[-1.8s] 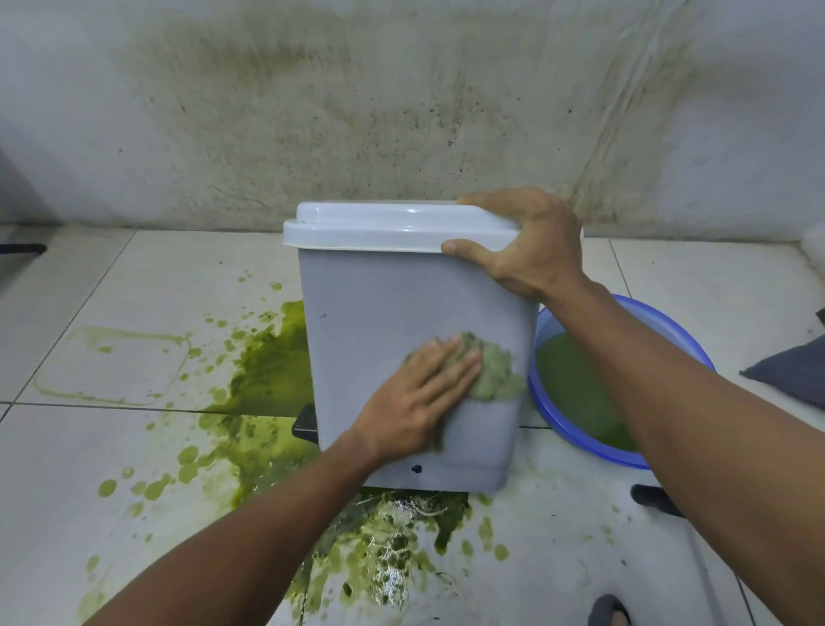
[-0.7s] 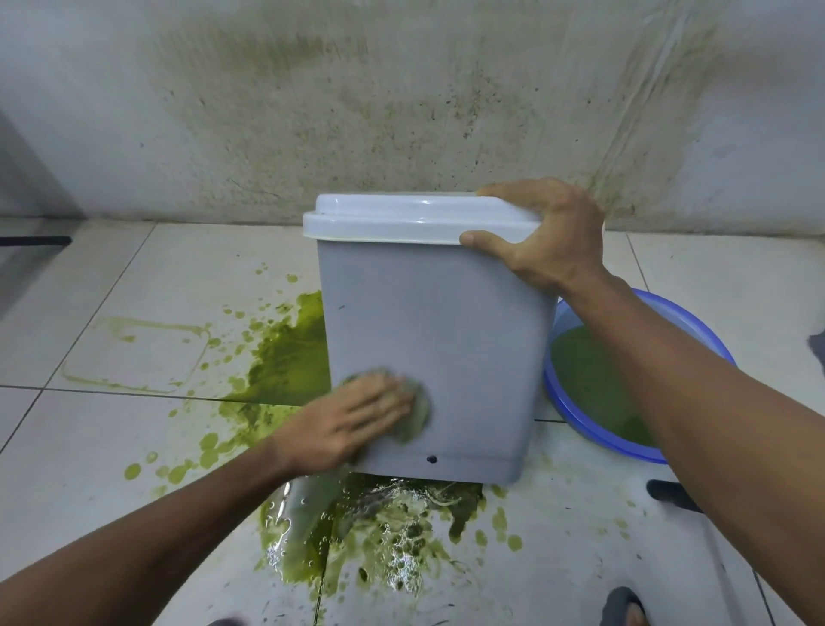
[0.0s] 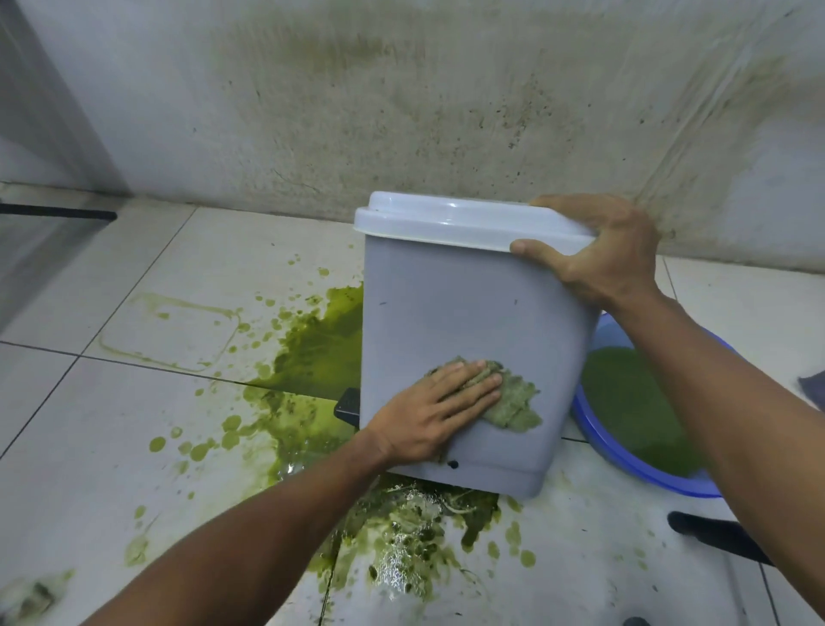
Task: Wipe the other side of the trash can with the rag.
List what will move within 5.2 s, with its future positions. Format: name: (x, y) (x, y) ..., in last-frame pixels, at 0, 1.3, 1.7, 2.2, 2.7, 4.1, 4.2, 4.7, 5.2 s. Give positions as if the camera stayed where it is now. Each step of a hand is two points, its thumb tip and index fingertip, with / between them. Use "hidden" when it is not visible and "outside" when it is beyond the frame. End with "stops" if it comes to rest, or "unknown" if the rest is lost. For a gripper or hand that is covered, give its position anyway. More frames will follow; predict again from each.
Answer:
green-stained rag: (496, 398) (423, 469) (455, 328) (459, 483) (451, 299) (399, 446) (392, 430) (387, 376) (399, 433)
left hand: (457, 405)/(490, 377) (411, 479)/(448, 474) (430, 349)/(452, 313) (449, 499)/(479, 480) (444, 328)/(447, 281) (388, 414)/(353, 435) (391, 397)/(348, 413) (401, 370)/(356, 355) (378, 411)/(350, 424)

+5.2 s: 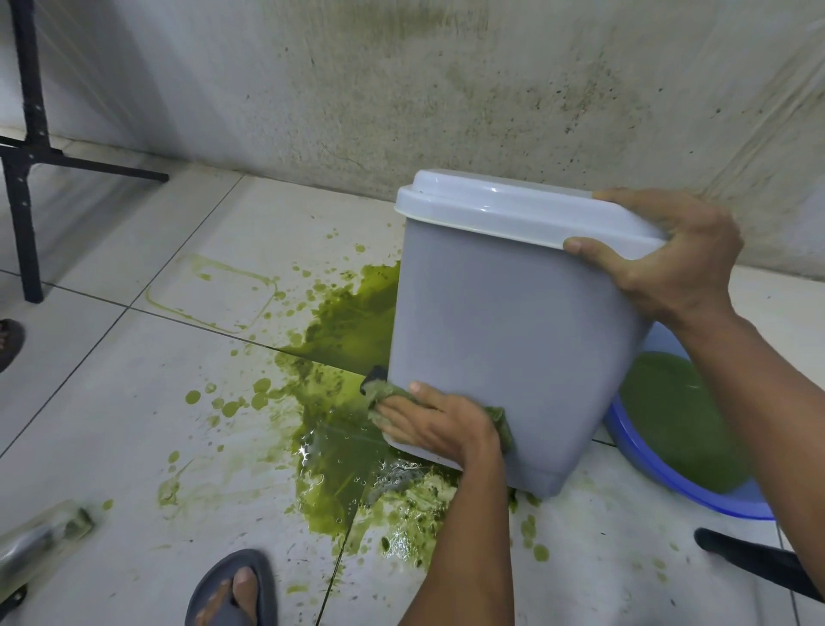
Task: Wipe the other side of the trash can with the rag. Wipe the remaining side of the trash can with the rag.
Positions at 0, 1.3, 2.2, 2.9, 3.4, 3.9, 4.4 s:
grey pedal trash can with white lid: (516, 332) (514, 328) (513, 337) (518, 388) (535, 349) (531, 347) (573, 299)
green-stained rag: (425, 412) (392, 415) (520, 322) (421, 270) (450, 310) (467, 280) (589, 170)
left hand: (407, 387)/(377, 398) (384, 424)/(415, 421) (502, 330)/(530, 309) (484, 216)/(487, 212) (439, 249)/(431, 277) (445, 184)/(462, 213) (557, 196)/(587, 138)
right hand: (575, 231)/(604, 189) (574, 229)/(600, 194) (589, 230)/(607, 198) (598, 344)/(611, 337) (465, 334)/(502, 283) (550, 329)/(524, 206) (644, 153)/(617, 104)

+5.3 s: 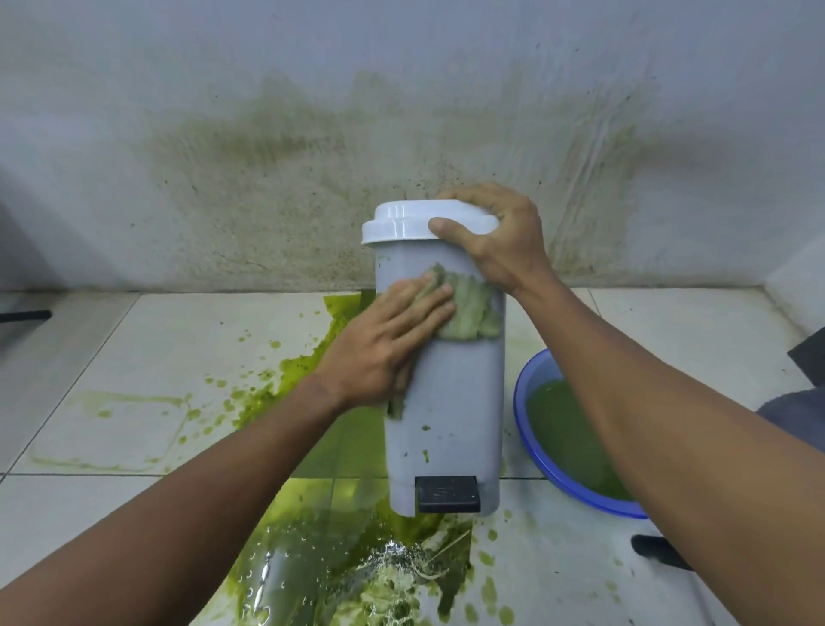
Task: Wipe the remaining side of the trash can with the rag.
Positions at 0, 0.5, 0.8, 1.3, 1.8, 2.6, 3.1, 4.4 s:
grey pedal trash can with white lid: (441, 358) (443, 362) (442, 369) (446, 369) (443, 364) (438, 353) (440, 347) (439, 341)
green-stained rag: (449, 316) (405, 331) (406, 366) (489, 326) (482, 335) (420, 463) (468, 359) (384, 425)
left hand: (417, 333)/(444, 297) (390, 299)/(383, 267) (366, 317)/(392, 334) (486, 355)/(492, 313) (498, 366)/(509, 319) (395, 477)/(436, 451) (468, 372)/(477, 333) (396, 426)/(388, 403)
right hand: (433, 213)/(443, 199) (439, 220)/(446, 200) (441, 226)/(446, 206) (443, 231)/(448, 210) (441, 226)/(443, 207) stops

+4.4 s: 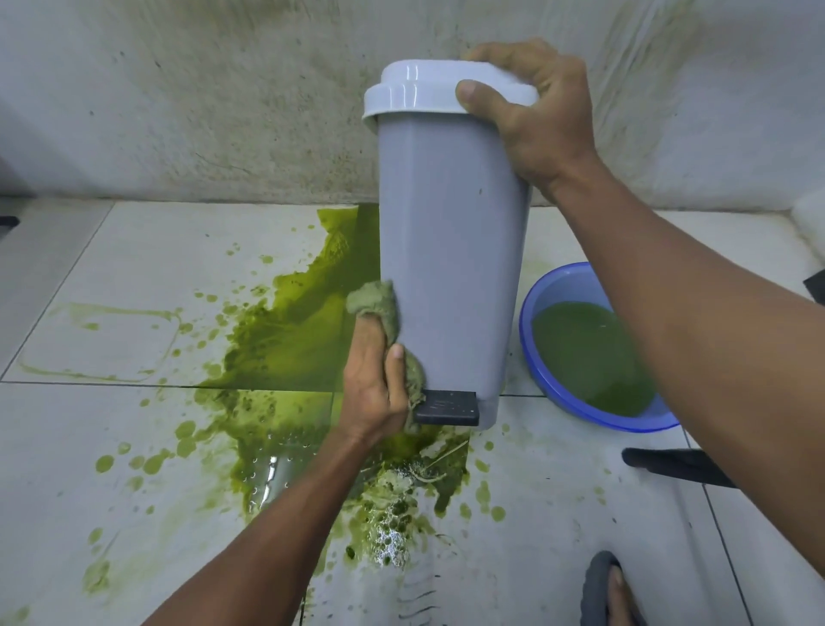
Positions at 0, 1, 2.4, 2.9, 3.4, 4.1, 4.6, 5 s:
grey pedal trash can with white lid: (451, 243) (448, 257) (440, 255) (440, 254) (445, 245) (434, 272) (404, 322) (379, 329)
green-stained rag: (387, 336) (508, 233) (492, 358) (451, 248) (402, 339) (430, 206) (280, 293) (257, 295)
left hand: (400, 335)/(391, 314) (504, 272)/(523, 221) (481, 386)/(476, 389) (433, 263)/(436, 221) (379, 360)/(380, 315) (416, 223)/(409, 178) (229, 229)/(264, 201) (254, 285)/(254, 250)
right hand: (465, 87)/(467, 63) (465, 94)/(471, 68) (461, 90)/(471, 58) (464, 90)/(470, 61) (473, 84)/(481, 59) (456, 107)/(468, 73) (316, 347)/(324, 297) (348, 298)/(334, 279)

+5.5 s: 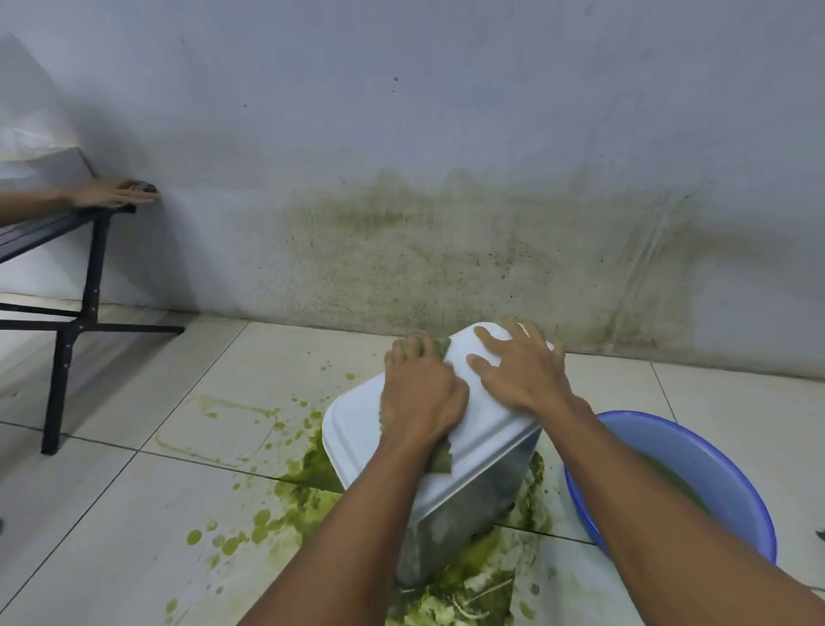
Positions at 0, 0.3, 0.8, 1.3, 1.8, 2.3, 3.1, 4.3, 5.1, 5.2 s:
grey pedal trash can with white lid: (438, 445) (446, 466) (456, 479) (446, 453) (443, 464) (447, 458) (443, 450) (447, 452) (439, 453) (448, 453)
green-stained rag: (432, 407) (466, 392) (400, 445) (483, 397) (463, 459) (405, 413) (443, 391) (409, 407) (417, 409) (357, 372)
left hand: (446, 363)/(424, 343) (471, 405)/(464, 360) (404, 391)/(408, 391) (492, 408)/(507, 373) (450, 416)/(497, 395) (389, 414)/(439, 360) (441, 380)/(432, 319) (429, 412)/(426, 380) (411, 425)/(408, 383) (358, 385)/(347, 351)
right hand: (471, 352)/(476, 326) (514, 364)/(507, 342) (482, 431)/(498, 385) (523, 371)/(541, 347) (506, 363)/(482, 358) (420, 407)/(437, 341) (488, 371)/(488, 341) (512, 384)/(499, 352) (503, 387)/(497, 354) (501, 385)/(496, 354)

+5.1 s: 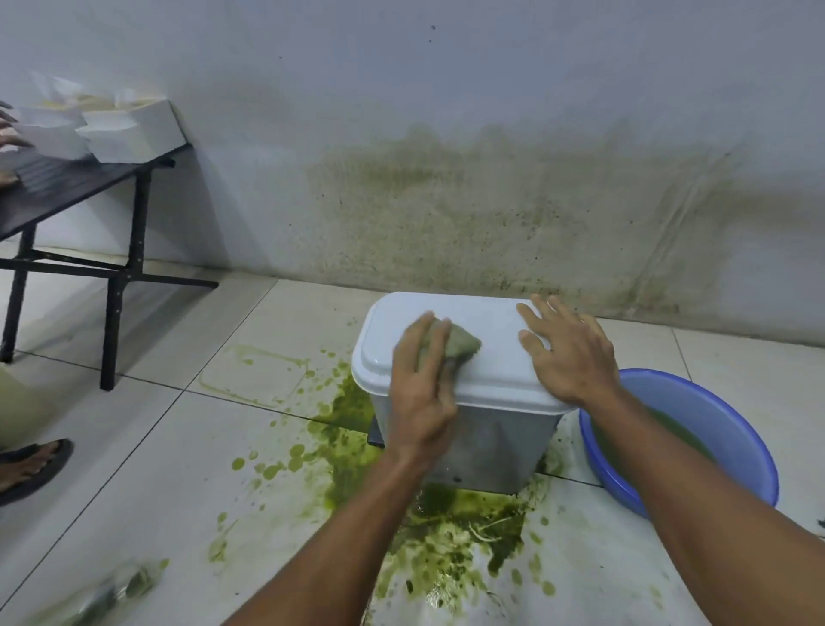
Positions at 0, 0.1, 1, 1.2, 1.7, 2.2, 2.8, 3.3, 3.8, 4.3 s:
grey pedal trash can with white lid: (464, 390) (473, 390) (470, 390) (468, 390) (466, 389) (466, 391) (466, 390) (463, 391) (472, 380) (488, 367)
green-stained rag: (449, 343) (393, 311) (404, 341) (425, 356) (453, 364) (436, 404) (433, 363) (419, 307) (383, 319) (448, 306)
left hand: (443, 357)/(440, 320) (394, 322)/(383, 292) (412, 355)/(401, 324) (423, 371)/(419, 334) (440, 384)/(444, 342) (420, 438)/(433, 390) (446, 378)/(440, 341) (437, 302)/(427, 286) (380, 316)/(382, 315) (452, 296)/(456, 294)
right hand: (527, 331)/(523, 302) (526, 329)/(521, 302) (524, 328)/(520, 302) (525, 329)/(522, 302) (527, 327)/(523, 302) (524, 327)/(521, 301) (525, 326)/(522, 301) (524, 328)/(522, 302) (526, 314)/(518, 294) (476, 318)/(480, 294)

